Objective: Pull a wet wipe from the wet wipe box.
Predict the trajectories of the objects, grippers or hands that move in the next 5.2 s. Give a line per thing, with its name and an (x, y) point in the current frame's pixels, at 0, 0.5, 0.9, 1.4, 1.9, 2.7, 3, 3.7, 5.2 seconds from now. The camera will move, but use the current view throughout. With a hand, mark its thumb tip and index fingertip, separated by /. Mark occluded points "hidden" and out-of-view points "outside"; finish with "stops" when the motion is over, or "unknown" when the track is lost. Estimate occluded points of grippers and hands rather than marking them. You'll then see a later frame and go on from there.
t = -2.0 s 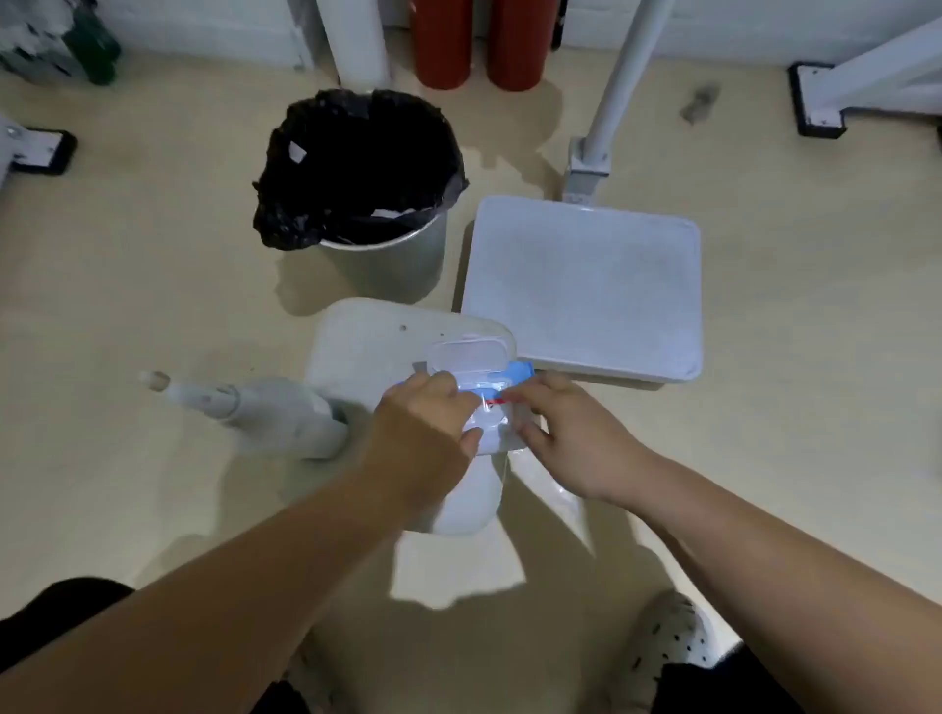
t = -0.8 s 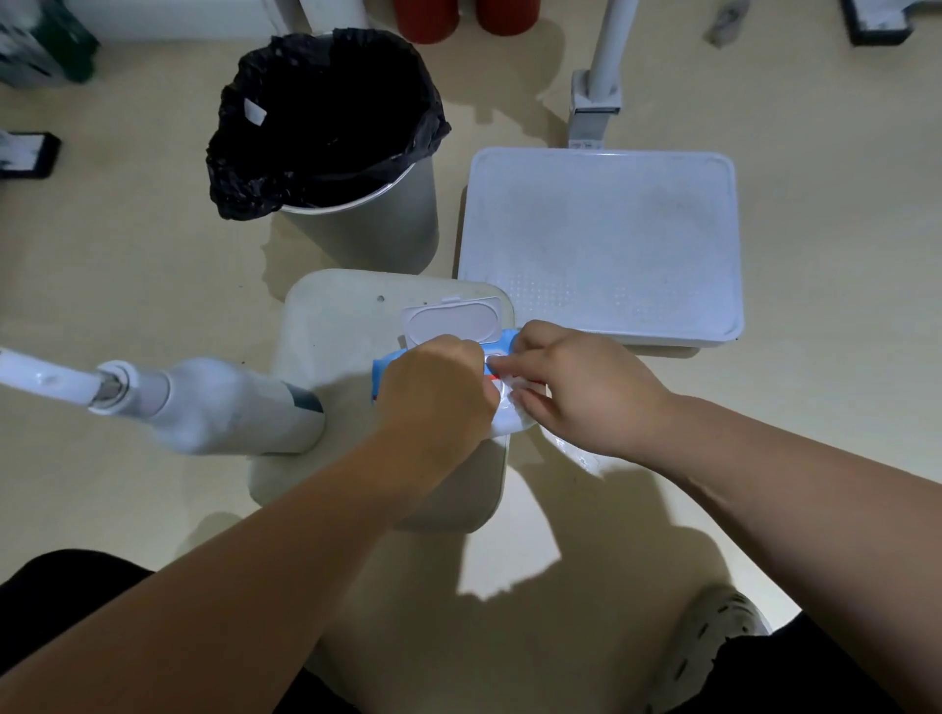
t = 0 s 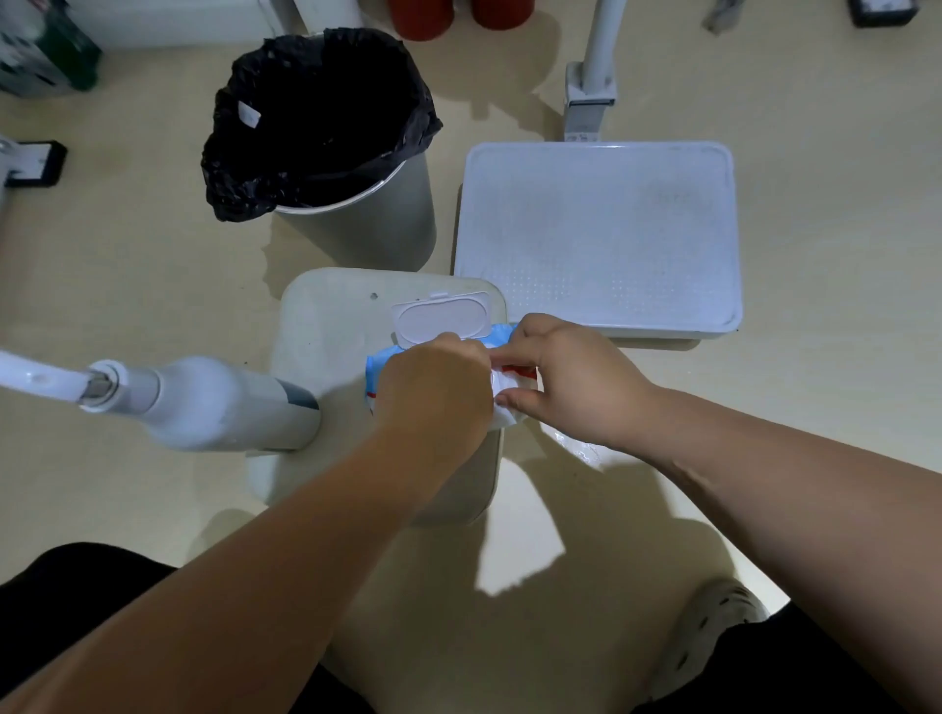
blue and white wet wipe pack: (456, 375) (463, 379) (449, 385) (436, 388) stops
left hand: (497, 363)/(467, 363) (477, 390)/(459, 358) (399, 396)/(381, 376) (392, 386)/(389, 377) (422, 400)/(423, 383) (424, 408)/(409, 410) (425, 409)/(406, 409) (419, 418)/(400, 418) (427, 384)/(413, 381)
right hand: (497, 393)/(474, 360) (492, 391)/(475, 356) (495, 398)/(478, 361) (452, 381)/(446, 389) (441, 371)/(453, 380) (437, 387)/(442, 390) (440, 375)/(452, 379) stops

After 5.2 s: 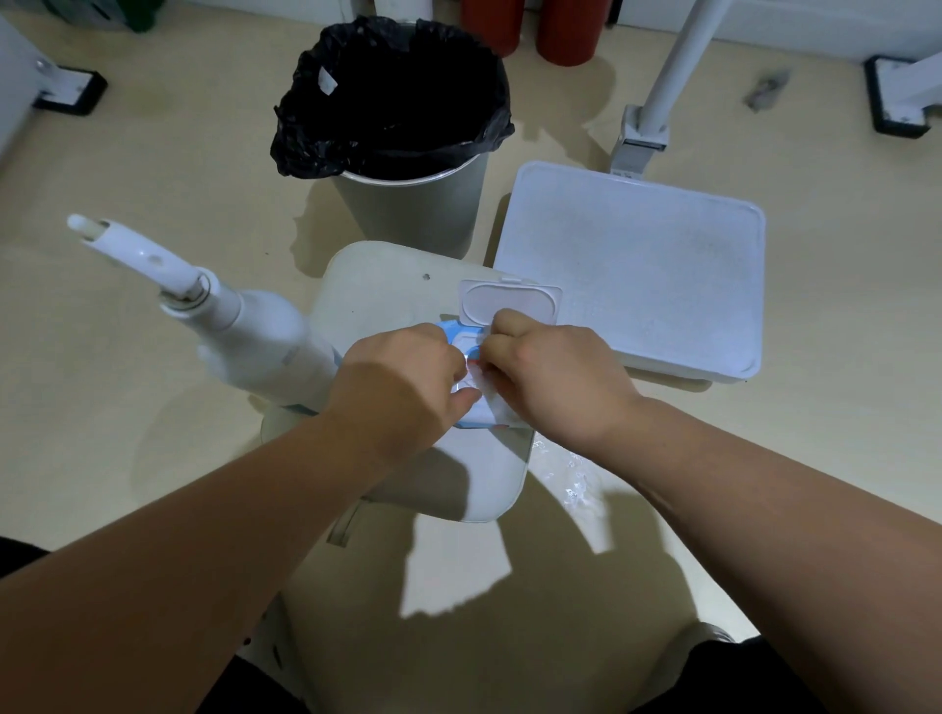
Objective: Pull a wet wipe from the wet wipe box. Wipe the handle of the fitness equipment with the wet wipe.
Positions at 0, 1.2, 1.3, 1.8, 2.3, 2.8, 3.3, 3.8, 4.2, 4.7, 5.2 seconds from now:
white wet wipe: (473, 369) (510, 360) (515, 356) (498, 375) (528, 321) (658, 287) (616, 340) (561, 317) (894, 0) hidden hidden
blue and white wet wipe pack: (483, 375) (504, 376) (506, 374) (498, 378) (509, 374) (518, 374) (522, 373) (476, 343) stops
left hand: (478, 369)/(458, 366) (486, 368)/(459, 369) (487, 369)/(464, 365) (488, 366)/(470, 358) (485, 367)/(467, 360) (487, 364)/(476, 347) (522, 379)/(531, 348) (530, 329)/(521, 311) (702, 18)/outside unknown
right hand: (492, 370)/(498, 368) (546, 336)/(542, 347) (548, 335)/(548, 347) (521, 368)/(520, 361) (556, 285)/(555, 293) (664, 229)/(664, 244) (641, 303)/(650, 320) (574, 276)/(584, 281) outside unknown

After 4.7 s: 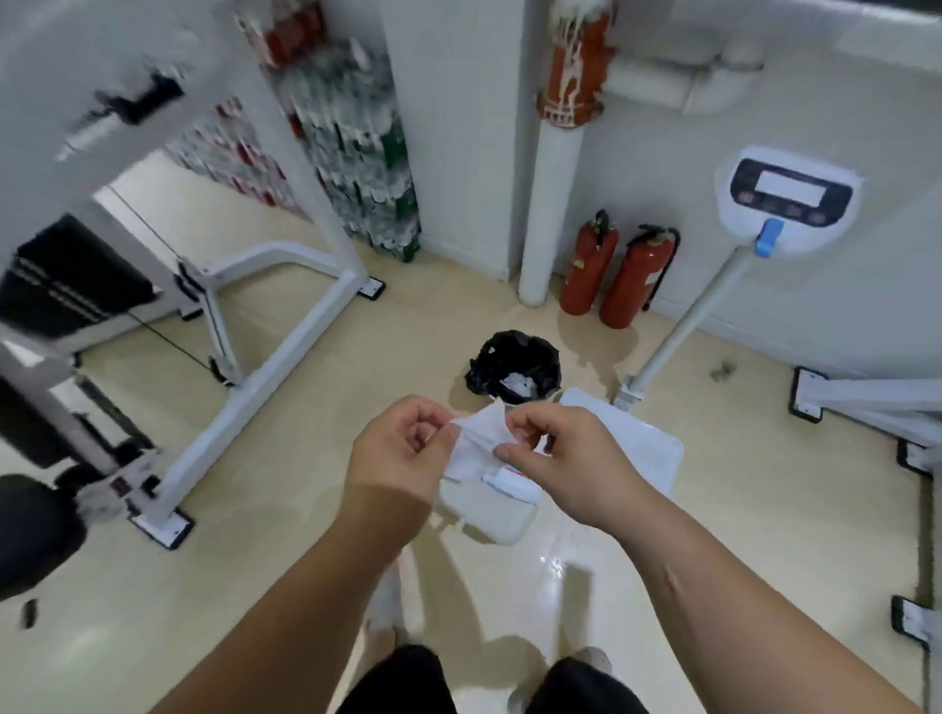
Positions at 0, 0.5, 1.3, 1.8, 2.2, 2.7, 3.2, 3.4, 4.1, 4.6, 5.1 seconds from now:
white wet wipe: (478, 440) outside outside outside outside outside outside outside outside outside outside
left hand: (450, 431)/(454, 436) outside outside outside outside outside outside outside outside outside outside
right hand: (497, 453)/(519, 452) (211, 713)/outside outside outside outside outside outside outside outside outside outside

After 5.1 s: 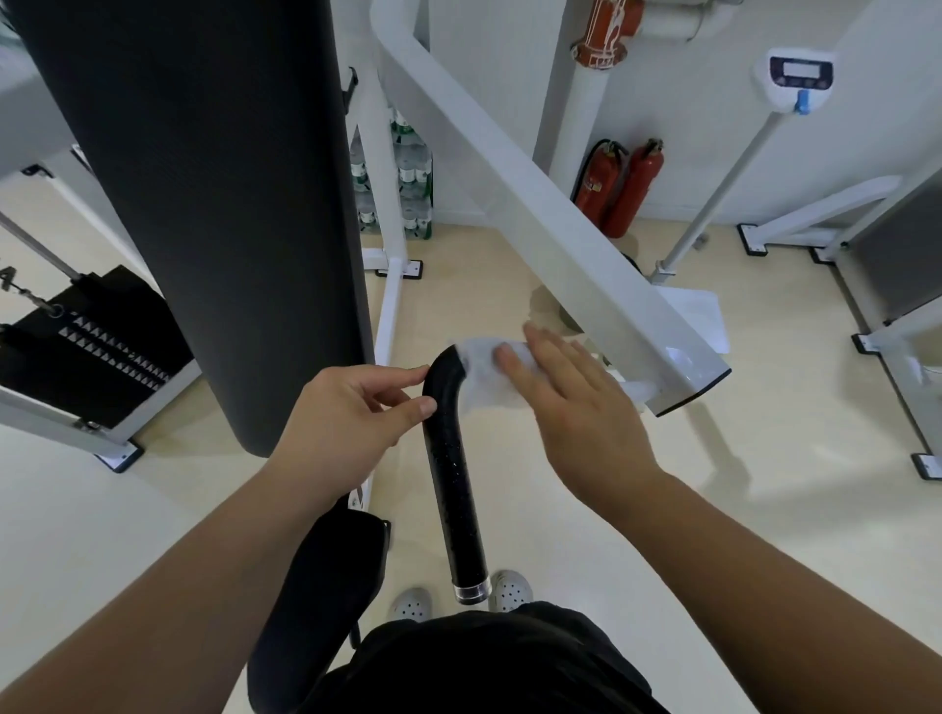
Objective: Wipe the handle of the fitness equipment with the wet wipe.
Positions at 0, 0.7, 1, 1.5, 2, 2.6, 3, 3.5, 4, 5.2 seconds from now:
white wet wipe: (492, 371) (526, 359) (439, 358) (445, 378) (449, 437) (441, 504) (418, 427) (439, 488) (450, 420) (443, 447)
left hand: (432, 400)/(434, 367) (429, 399)/(427, 371) (427, 399)/(431, 398) (379, 475)/(425, 433) (386, 500)/(401, 457) (360, 510)/(392, 482) (344, 508)/(387, 478) (370, 492)/(409, 464) (382, 463)/(400, 417) (421, 376)/(454, 345)
right hand: (562, 392)/(516, 339) (530, 381)/(548, 327) (416, 438)/(420, 344) (438, 440)/(422, 338) (477, 559)/(425, 439) (401, 662)/(433, 518) (383, 555)/(430, 439) (399, 638)/(442, 509) (391, 563)/(414, 441) (363, 564)/(441, 476)

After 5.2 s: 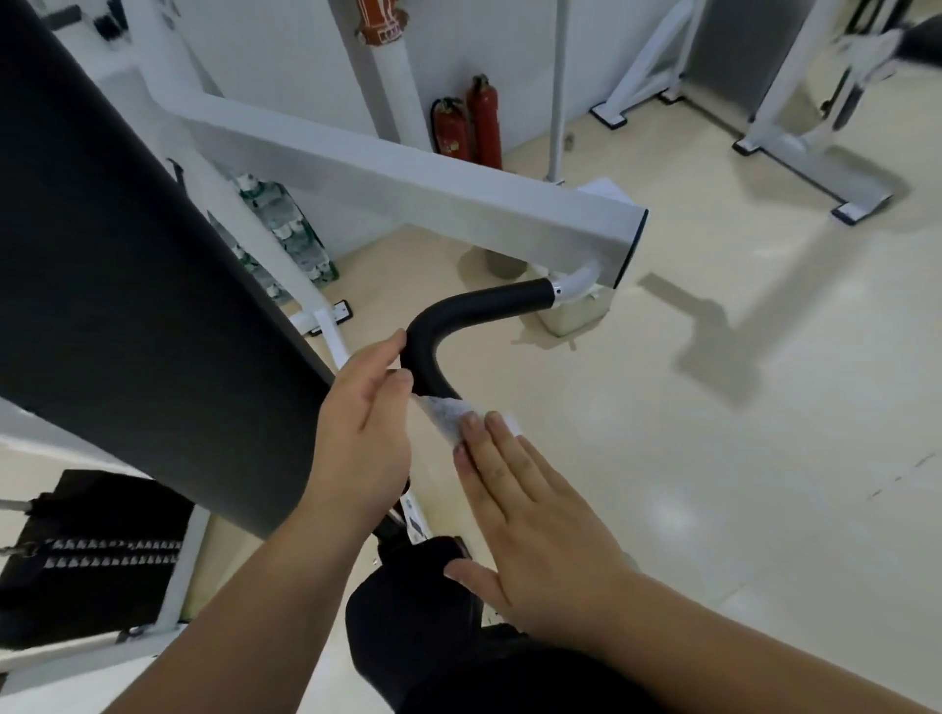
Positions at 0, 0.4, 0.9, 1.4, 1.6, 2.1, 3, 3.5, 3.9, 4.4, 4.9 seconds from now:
white wet wipe: (453, 418) (467, 367) (485, 302) (460, 320) (465, 324) (401, 336) (475, 320) (498, 310) (448, 334) (409, 373) (448, 419)
left hand: (394, 367)/(407, 325) (367, 349)/(355, 295) (419, 333)/(430, 298) (433, 328)/(439, 298) (411, 337)/(420, 308) (369, 355)/(397, 378) (382, 350)/(407, 343) (372, 342)/(413, 342) (365, 345)/(411, 347) (352, 388)/(390, 363) (432, 470)/(460, 435)
right hand: (447, 557)/(466, 443) (369, 384)/(397, 296) (457, 337)/(503, 257) (453, 354)/(470, 281) (469, 382)/(489, 333) (389, 362)/(418, 289) (449, 360)/(490, 284) (482, 346)/(511, 272) (443, 378)/(454, 290) (418, 453)/(412, 393) (466, 438)/(458, 411)

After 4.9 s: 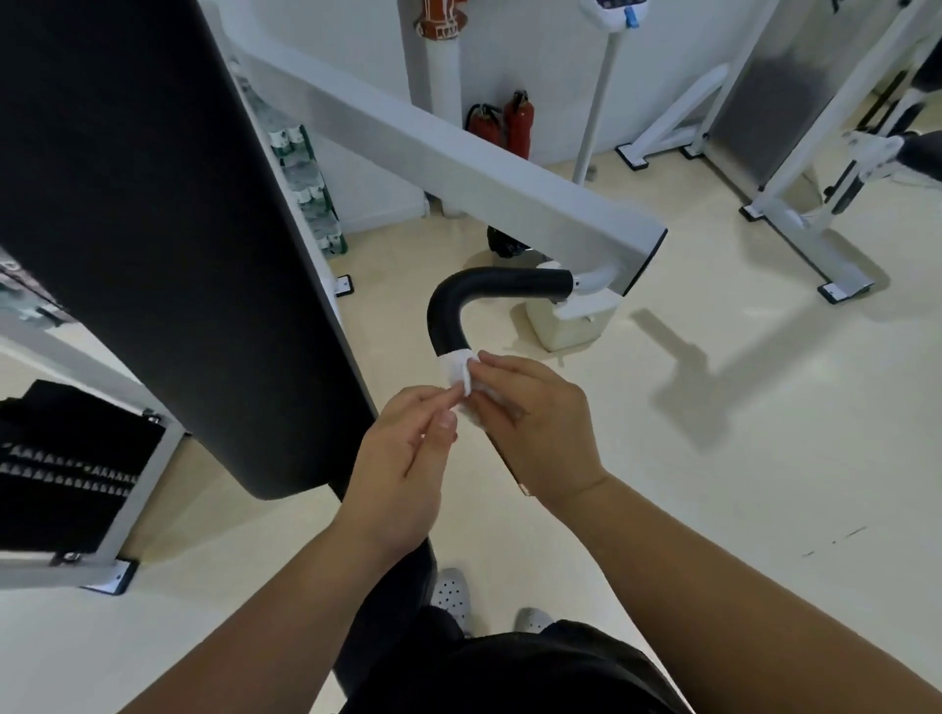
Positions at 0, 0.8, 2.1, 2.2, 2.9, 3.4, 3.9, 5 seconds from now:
white wet wipe: (461, 372) (480, 398) (471, 371) (495, 420) (471, 401) (475, 391) (496, 422) (461, 308)
left hand: (443, 409)/(470, 388) (463, 441)/(463, 394) (446, 355)/(453, 322) (443, 358)/(452, 323) (439, 365)/(445, 324) (471, 404)/(457, 373) (498, 406)/(507, 422) (460, 288)/(458, 254)
right hand: (473, 392)/(471, 367) (492, 437)/(489, 391) (473, 393)/(471, 342) (501, 441)/(499, 388) (491, 453)/(472, 396) (528, 473)/(492, 392) (563, 449)/(510, 402) (506, 338)/(485, 277)

